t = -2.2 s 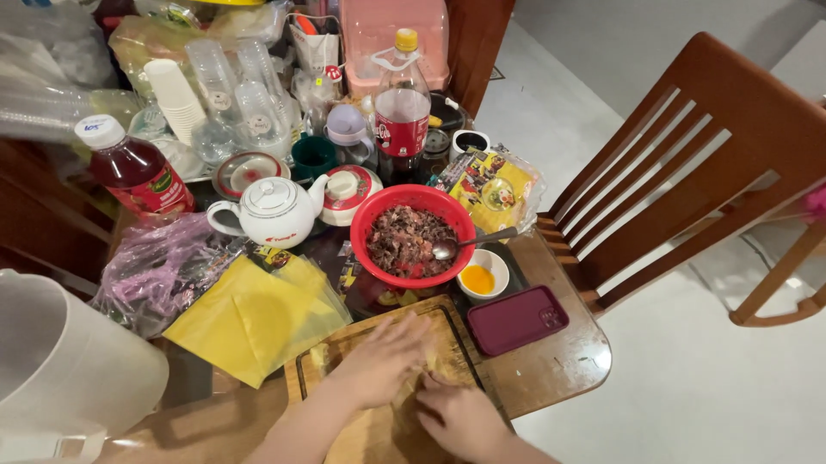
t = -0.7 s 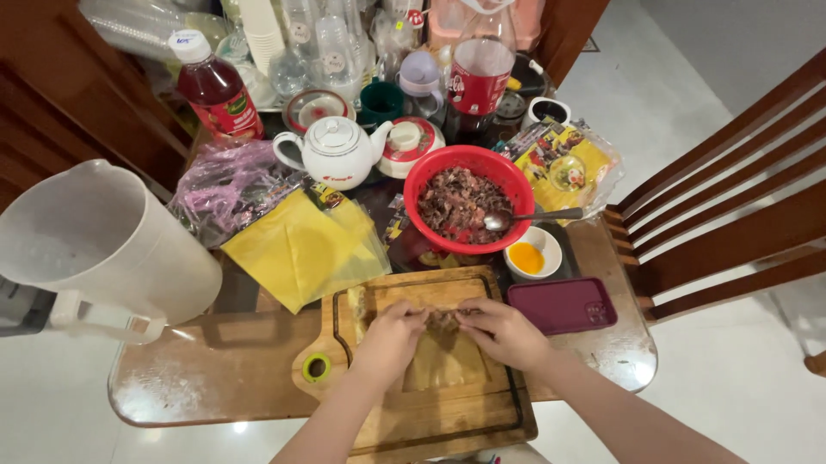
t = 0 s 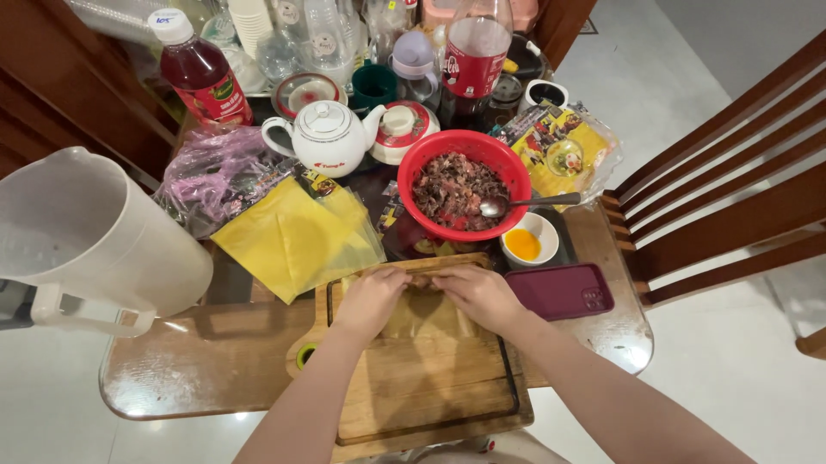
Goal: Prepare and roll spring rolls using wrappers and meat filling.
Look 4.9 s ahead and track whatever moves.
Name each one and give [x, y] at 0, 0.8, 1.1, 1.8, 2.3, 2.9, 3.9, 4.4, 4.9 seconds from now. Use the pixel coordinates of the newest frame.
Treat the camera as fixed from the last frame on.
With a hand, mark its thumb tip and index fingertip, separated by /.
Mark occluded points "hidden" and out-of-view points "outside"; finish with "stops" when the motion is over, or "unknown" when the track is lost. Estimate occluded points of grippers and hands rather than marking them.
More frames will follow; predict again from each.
left hand: [401, 287]/[404, 281] [436, 301]/[423, 284] [430, 311]/[423, 290] [434, 325]/[437, 309] [446, 324]/[445, 316] [447, 319]/[424, 289] [436, 318]/[429, 288] [431, 332]/[429, 308] [403, 306]/[414, 289]
right hand: [446, 291]/[437, 280] [444, 285]/[455, 265] [442, 285]/[443, 272] [413, 289]/[395, 280] [455, 260]/[448, 248] [450, 280]/[442, 262] [411, 286]/[417, 270] [422, 296]/[417, 286] [443, 310]/[431, 282]

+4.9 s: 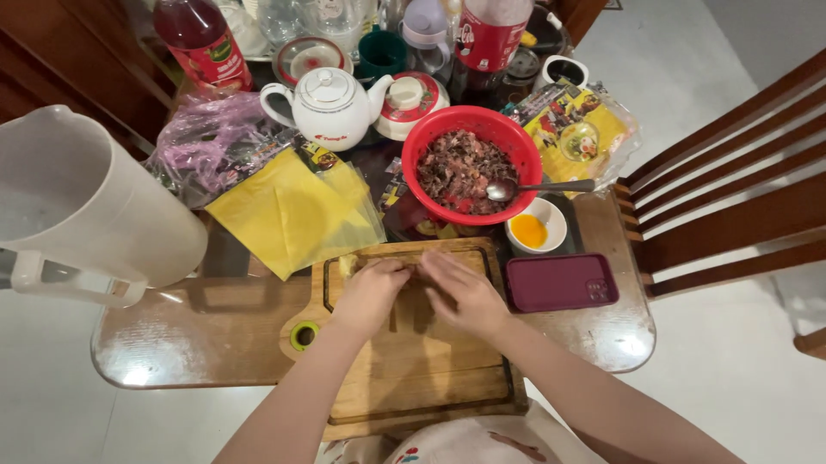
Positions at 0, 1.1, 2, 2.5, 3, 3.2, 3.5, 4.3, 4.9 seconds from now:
spring roll (yellow wrapper with meat filling): [416, 277] [426, 280] [430, 294] [434, 285] [429, 290] [431, 301] [443, 298] [453, 291] [437, 288]
left hand: [399, 286]/[411, 270] [401, 280]/[426, 252] [416, 288]/[442, 257] [418, 286]/[444, 263] [413, 282]/[440, 259] [412, 282]/[439, 256] [421, 292]/[445, 262] [426, 295]/[443, 272] [415, 285]/[415, 239]
right hand: [439, 293]/[428, 264] [440, 280]/[439, 249] [443, 290]/[447, 274] [413, 328]/[406, 317] [439, 321]/[439, 313] [446, 314]/[445, 308] [450, 324]/[452, 321] [457, 267]/[455, 243] [445, 277]/[437, 258]

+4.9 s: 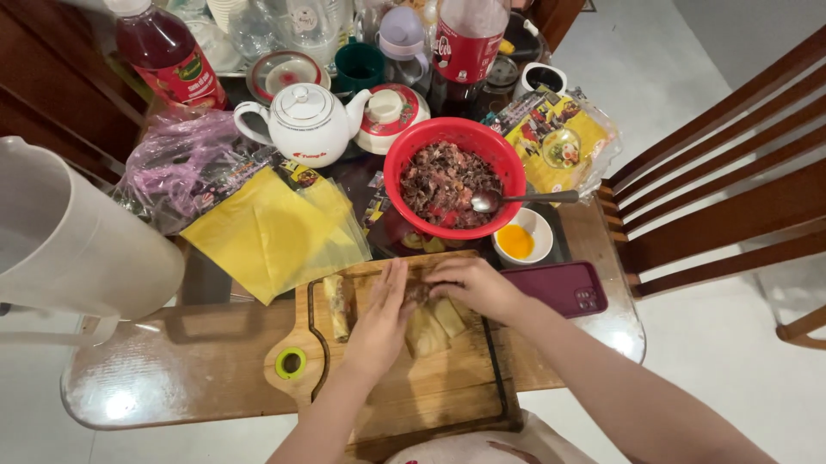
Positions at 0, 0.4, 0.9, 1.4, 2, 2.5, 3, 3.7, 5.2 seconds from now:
spring roll (yellow wrapper with meat filling): [429, 309] [427, 311] [429, 309] [428, 288] [430, 289] [438, 305] [437, 288] [443, 295] [435, 302]
left hand: [406, 307]/[403, 261] [408, 318]/[408, 290] [397, 324]/[411, 291] [398, 319]/[413, 287] [421, 305]/[417, 287] [422, 311]/[443, 282] [437, 298]/[421, 252] [429, 297]/[432, 270] [421, 317]/[419, 300]
right hand: [436, 297]/[428, 279] [441, 304]/[429, 284] [451, 302]/[430, 283] [440, 306]/[443, 288] [438, 332]/[443, 306] [451, 331]/[439, 311] [454, 332]/[444, 313] [452, 298]/[436, 263] [462, 314]/[450, 302]

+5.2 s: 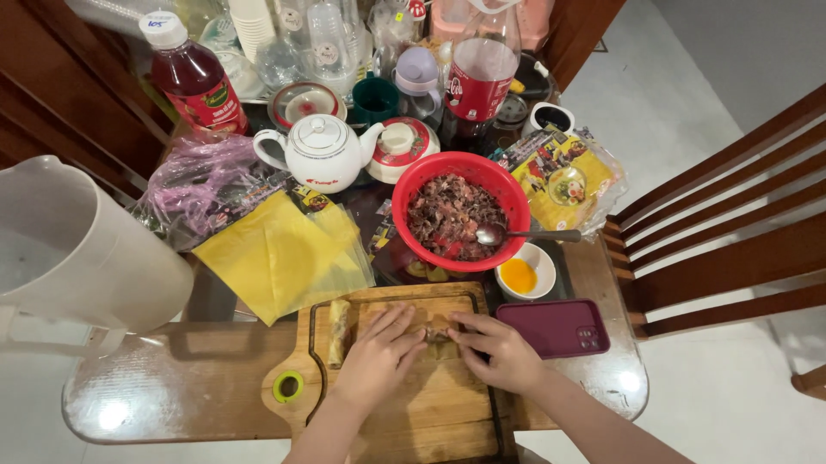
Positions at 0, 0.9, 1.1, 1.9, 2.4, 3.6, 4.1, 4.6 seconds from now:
spring roll (yellow wrapper with meat filling): [436, 334] [437, 332] [431, 329] [436, 335] [452, 339] [456, 344] [451, 335] [450, 345]
left hand: [422, 348]/[421, 331] [428, 350]/[431, 315] [422, 340]/[416, 307] [432, 351]/[421, 333] [429, 353]/[449, 314] [430, 343]/[464, 314] [435, 352]/[454, 324] [442, 351]/[457, 312]
right hand: [463, 348]/[452, 335] [449, 342]/[441, 315] [448, 336]/[446, 316] [452, 343]/[446, 322] [455, 349]/[453, 318] [461, 363]/[459, 349] [511, 314]/[512, 305] [538, 222]/[531, 219]

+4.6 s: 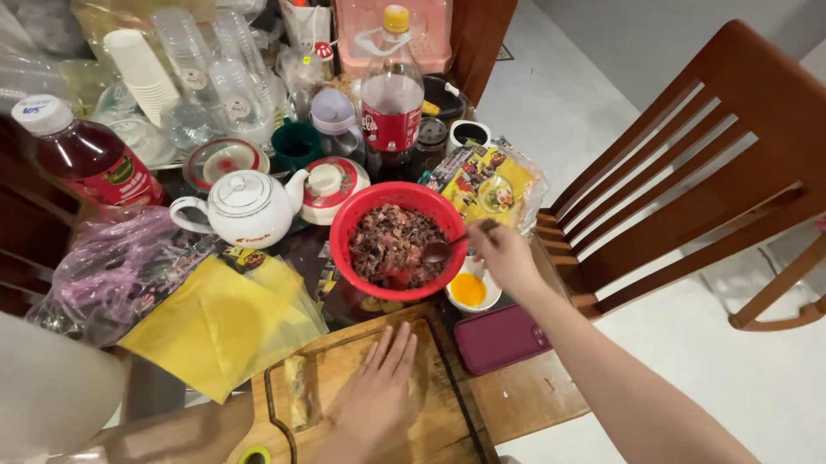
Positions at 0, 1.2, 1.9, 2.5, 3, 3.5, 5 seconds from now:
spring roll (yellow wrapper with meat filling): [414, 374] [406, 357] stops
metal spoon: [458, 241] [525, 293] [470, 321] [462, 345] [472, 318] [476, 312] [439, 262]
left hand: [408, 381]/[415, 338] [413, 368]/[406, 319] [413, 368]/[407, 321] [410, 367]/[406, 321] [411, 364]/[406, 319] [411, 365]/[406, 319] [400, 376]/[389, 341]
right hand: [474, 235]/[468, 233] [560, 286]/[550, 290] [493, 310]/[488, 311] [486, 323]/[480, 330] [496, 303]/[489, 308] [498, 300]/[491, 302] [456, 315]/[456, 288]

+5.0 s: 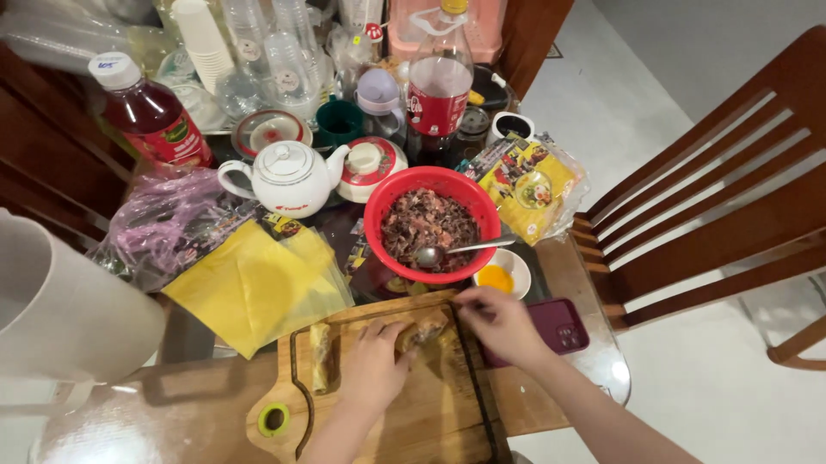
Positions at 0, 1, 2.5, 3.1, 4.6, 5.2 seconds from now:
spring roll (yellow wrapper with meat filling): [421, 333] [424, 331] [421, 347] [427, 338] [380, 360] [348, 354]
left hand: [409, 355]/[402, 319] [383, 361]/[401, 330] [420, 387]/[411, 346] [422, 350]/[416, 331] [374, 339]/[377, 348] [330, 380]/[311, 349]
right hand: [471, 301]/[473, 275] [454, 336]/[435, 327] [433, 369]/[422, 329] [465, 314]/[459, 291] [380, 331]/[378, 309] [339, 332]/[350, 320]

